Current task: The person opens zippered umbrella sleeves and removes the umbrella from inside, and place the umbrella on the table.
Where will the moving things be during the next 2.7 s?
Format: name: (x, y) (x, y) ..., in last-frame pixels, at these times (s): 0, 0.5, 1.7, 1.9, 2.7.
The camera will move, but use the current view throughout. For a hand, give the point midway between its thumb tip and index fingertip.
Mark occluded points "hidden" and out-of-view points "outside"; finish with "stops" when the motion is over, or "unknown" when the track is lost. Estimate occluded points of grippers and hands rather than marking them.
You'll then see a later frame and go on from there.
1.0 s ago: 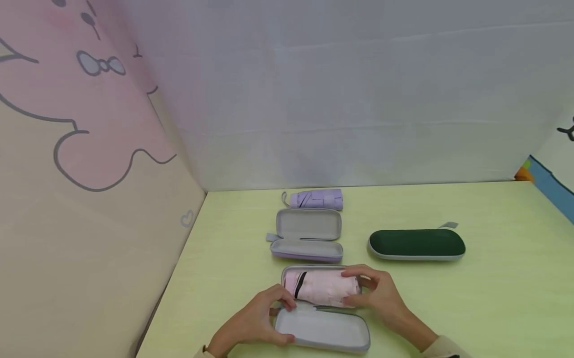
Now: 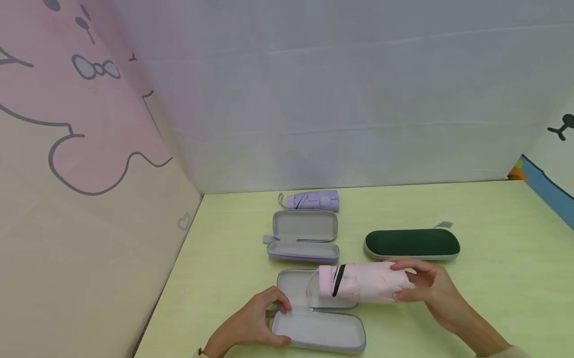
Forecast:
pink folded umbrella: (366, 282) (408, 287) (434, 320) (429, 319) (424, 314)
left hand: (289, 326) (288, 322) (288, 318) (288, 317) (295, 290)
right hand: (391, 279) (435, 282) (458, 315) (452, 313) (466, 296)

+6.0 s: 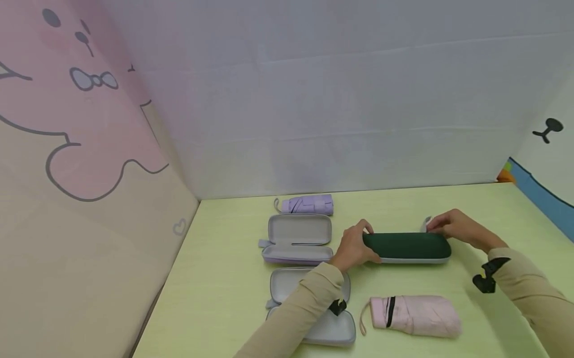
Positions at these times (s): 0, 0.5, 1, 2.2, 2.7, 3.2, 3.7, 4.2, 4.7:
right hand: (429, 231) (430, 233) (436, 234) (451, 244) (452, 249) (455, 253) (455, 256) (455, 261) (453, 265)

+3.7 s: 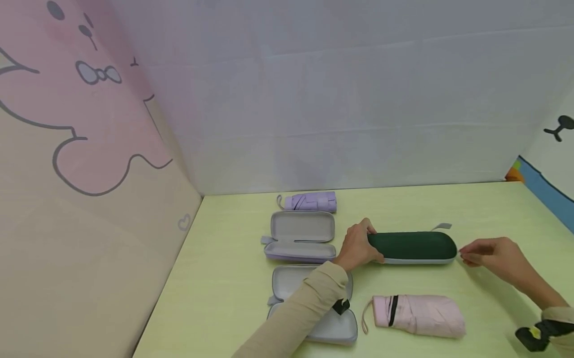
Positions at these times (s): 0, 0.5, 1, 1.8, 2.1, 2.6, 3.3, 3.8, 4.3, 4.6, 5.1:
right hand: (460, 256) (460, 261) (458, 264) (450, 267) (447, 268) (443, 268) (436, 270) (429, 270) (426, 270) (426, 271) (420, 269)

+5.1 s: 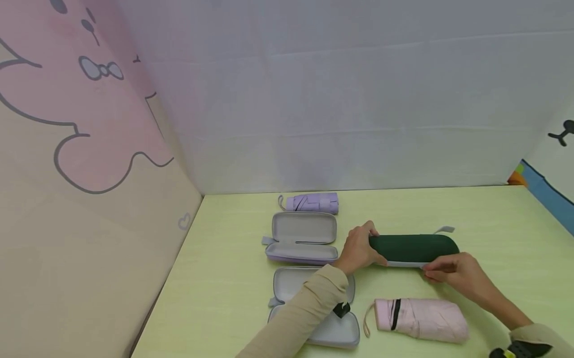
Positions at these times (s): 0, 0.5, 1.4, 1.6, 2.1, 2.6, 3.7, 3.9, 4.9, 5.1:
dark green zippered umbrella case: (413, 251) (412, 250) (413, 250) (412, 250) (412, 249) (411, 248) (408, 246) (407, 245) stops
right hand: (423, 273) (417, 274) (411, 274) (409, 274) (403, 274) (398, 275) stops

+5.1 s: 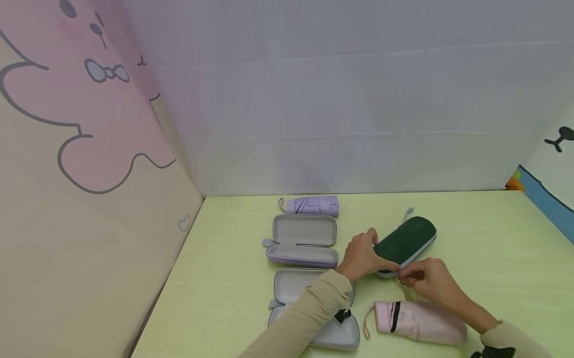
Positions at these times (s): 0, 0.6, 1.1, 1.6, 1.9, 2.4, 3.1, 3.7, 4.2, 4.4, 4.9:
dark green zippered umbrella case: (403, 246) (403, 245) (402, 244) (402, 245) (401, 243) (399, 244) (395, 243) (393, 245) stops
left hand: (387, 257) (389, 259) (394, 261) (399, 263) (396, 264) (398, 264) (402, 264) (408, 264) (412, 262) (410, 261) (377, 233)
right hand: (398, 279) (396, 284) (396, 288) (399, 286) (399, 286) (400, 289) (405, 293) (411, 292) (415, 290) (416, 287) (424, 281)

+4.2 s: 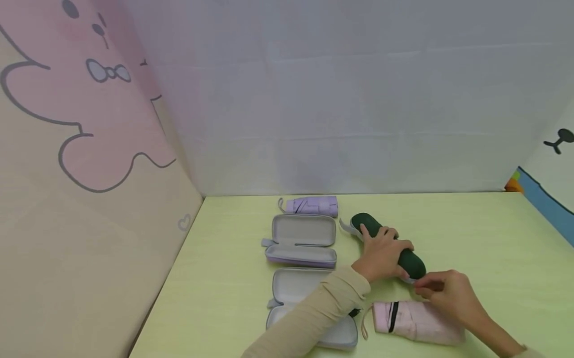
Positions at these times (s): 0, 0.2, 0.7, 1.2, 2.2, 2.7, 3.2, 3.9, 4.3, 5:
dark green zippered umbrella case: (387, 247) (385, 249) (388, 247) (395, 249) (397, 253) stops
left hand: (410, 262) (408, 262) (375, 234) (366, 243) (370, 256) stops
right hand: (413, 290) (414, 288) (422, 281) (436, 273) (444, 268) (440, 268) (439, 267) (439, 268) (431, 270) (424, 269)

